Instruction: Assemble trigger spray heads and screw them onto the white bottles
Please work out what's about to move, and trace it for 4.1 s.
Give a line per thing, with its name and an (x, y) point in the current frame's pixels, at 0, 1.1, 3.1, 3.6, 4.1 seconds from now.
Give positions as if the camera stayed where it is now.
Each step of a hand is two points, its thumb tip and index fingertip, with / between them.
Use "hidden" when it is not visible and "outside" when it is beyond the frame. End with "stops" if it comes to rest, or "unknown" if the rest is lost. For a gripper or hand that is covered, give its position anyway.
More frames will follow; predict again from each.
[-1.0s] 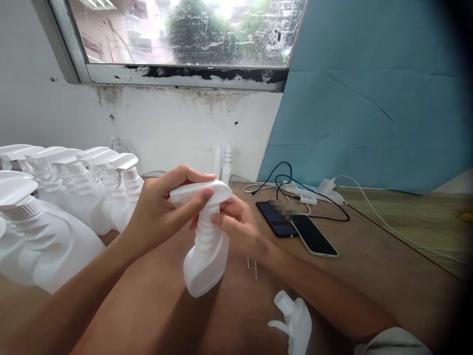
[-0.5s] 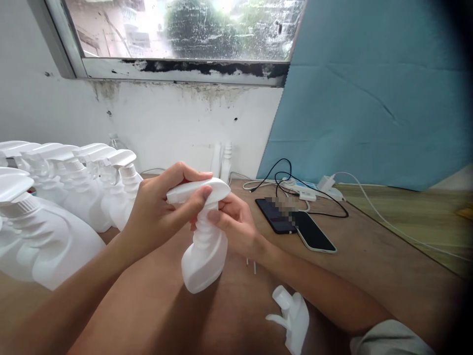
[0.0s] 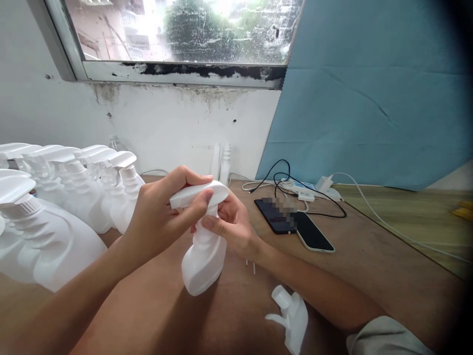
white spray bottle with trigger head: (205, 246) (201, 249) (218, 246) (220, 217) (225, 245)
left hand: (208, 194)/(208, 188) (208, 196)/(209, 190) (187, 209)/(200, 200) (222, 266)/(237, 273) (206, 241)/(220, 234)
right hand: (207, 219)/(202, 201) (209, 216)/(199, 204) (190, 218)/(209, 222) (198, 216)/(213, 219) (197, 219)/(216, 220)

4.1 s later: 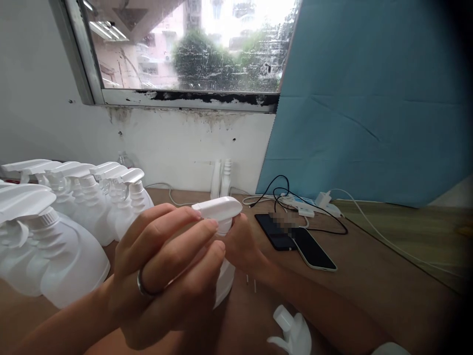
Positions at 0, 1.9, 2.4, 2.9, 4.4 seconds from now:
white trigger spray head: hidden (241, 238) (240, 237) (229, 231) (195, 254)
right hand: (199, 233)/(216, 234) (248, 224)/(248, 227) (243, 240)/(240, 235) (227, 236)/(225, 227) (220, 264)/(217, 264)

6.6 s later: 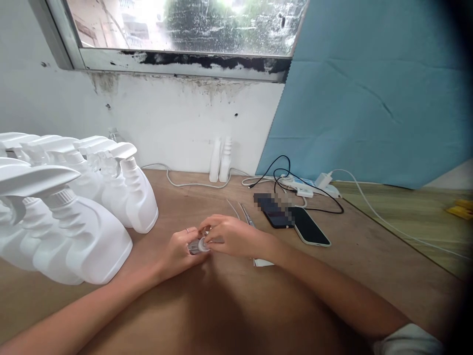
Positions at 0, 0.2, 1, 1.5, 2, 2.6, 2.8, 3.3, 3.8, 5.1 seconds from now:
white trigger spray head: (199, 245) (198, 251) (200, 240) (202, 241) (200, 242) (198, 244) (200, 241) (201, 245) (205, 249) (207, 250)
thin white dip tube: (235, 211) (235, 211) (235, 211) (235, 211) (235, 211) (235, 211) (235, 211) (239, 227) (238, 228) (213, 190)
left hand: (207, 252)/(206, 247) (209, 257)/(205, 251) (207, 245)/(207, 240) (198, 245)/(205, 240) (200, 242)/(204, 243) (200, 245)/(205, 244) (200, 240)/(204, 241) (210, 253)/(206, 243) (210, 258)/(209, 251) (213, 258)/(212, 252)
right hand: (208, 245)/(206, 251) (206, 248)/(205, 251) (232, 209)/(230, 212) (201, 245)/(193, 230) (204, 245)/(192, 233) (204, 246)/(194, 232) (208, 232)/(207, 230) (239, 227)/(247, 233) (234, 229)/(241, 233) (211, 229)/(209, 225)

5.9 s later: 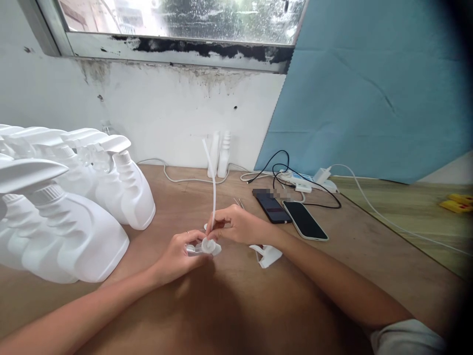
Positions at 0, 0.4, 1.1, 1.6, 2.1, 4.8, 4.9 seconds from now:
white plastic bottle: (214, 156) (214, 156) (214, 156) (214, 156) (214, 156) (209, 255) (209, 253)
white trigger spray head: (206, 248) (207, 245) (206, 245) (207, 244) (207, 246) (338, 116) (305, 133)
thin white dip tube: (214, 187) (213, 187) (227, 201) (238, 206) (262, 221) (285, 177) (269, 182)
left hand: (212, 254)/(211, 246) (213, 252)/(215, 249) (213, 248)/(214, 250) (213, 250)/(213, 253) (213, 251)/(218, 247) (200, 227)/(201, 244) (200, 227)/(201, 242)
right hand: (210, 237)/(208, 238) (210, 234)/(210, 239) (208, 236)/(210, 241) (208, 231)/(213, 234) (206, 237)/(215, 238) (341, 123)/(300, 146) (308, 139)/(280, 157)

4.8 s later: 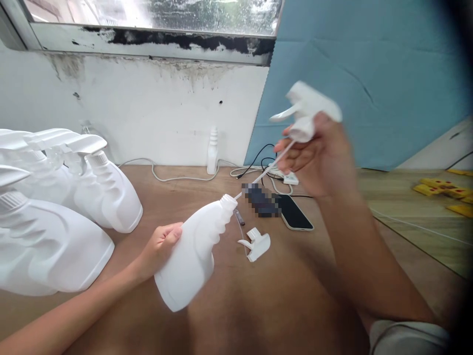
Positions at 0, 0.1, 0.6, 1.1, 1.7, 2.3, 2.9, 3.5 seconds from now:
white plastic bottle: (192, 254) (192, 252) (187, 260) (185, 240) (179, 237) (173, 240) (171, 237) (173, 242)
white trigger spray head: (310, 106) (279, 125) (197, 168) (190, 170) (188, 170) (184, 174) (182, 176) (187, 180)
thin white dip tube: (266, 171) (249, 177) hidden hidden hidden hidden hidden hidden
left hand: (184, 227)/(187, 243) (183, 226)/(187, 241) (193, 226)/(204, 244) unknown
right hand: (313, 114)/(277, 138) (282, 131)/(258, 151) (212, 180)/(186, 192) (201, 193)/(187, 197) (194, 192)/(186, 188) (187, 202)/(185, 185) (190, 200)/(183, 192) (183, 209)/(186, 203)

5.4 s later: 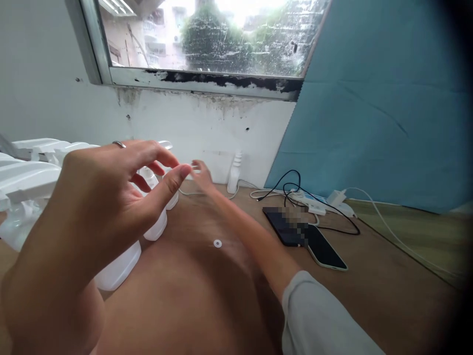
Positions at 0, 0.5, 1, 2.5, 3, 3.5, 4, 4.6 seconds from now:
white trigger spray head: (283, 283) (283, 283) hidden (216, 248) (216, 247) (217, 250) stops
left hand: (187, 175)/(179, 171) (209, 201)/(198, 199) (229, 253)/(226, 256) (216, 254)/(220, 246) (217, 256)/(221, 246) (218, 256)/(221, 249) (214, 252)/(216, 254) (217, 249)/(216, 252)

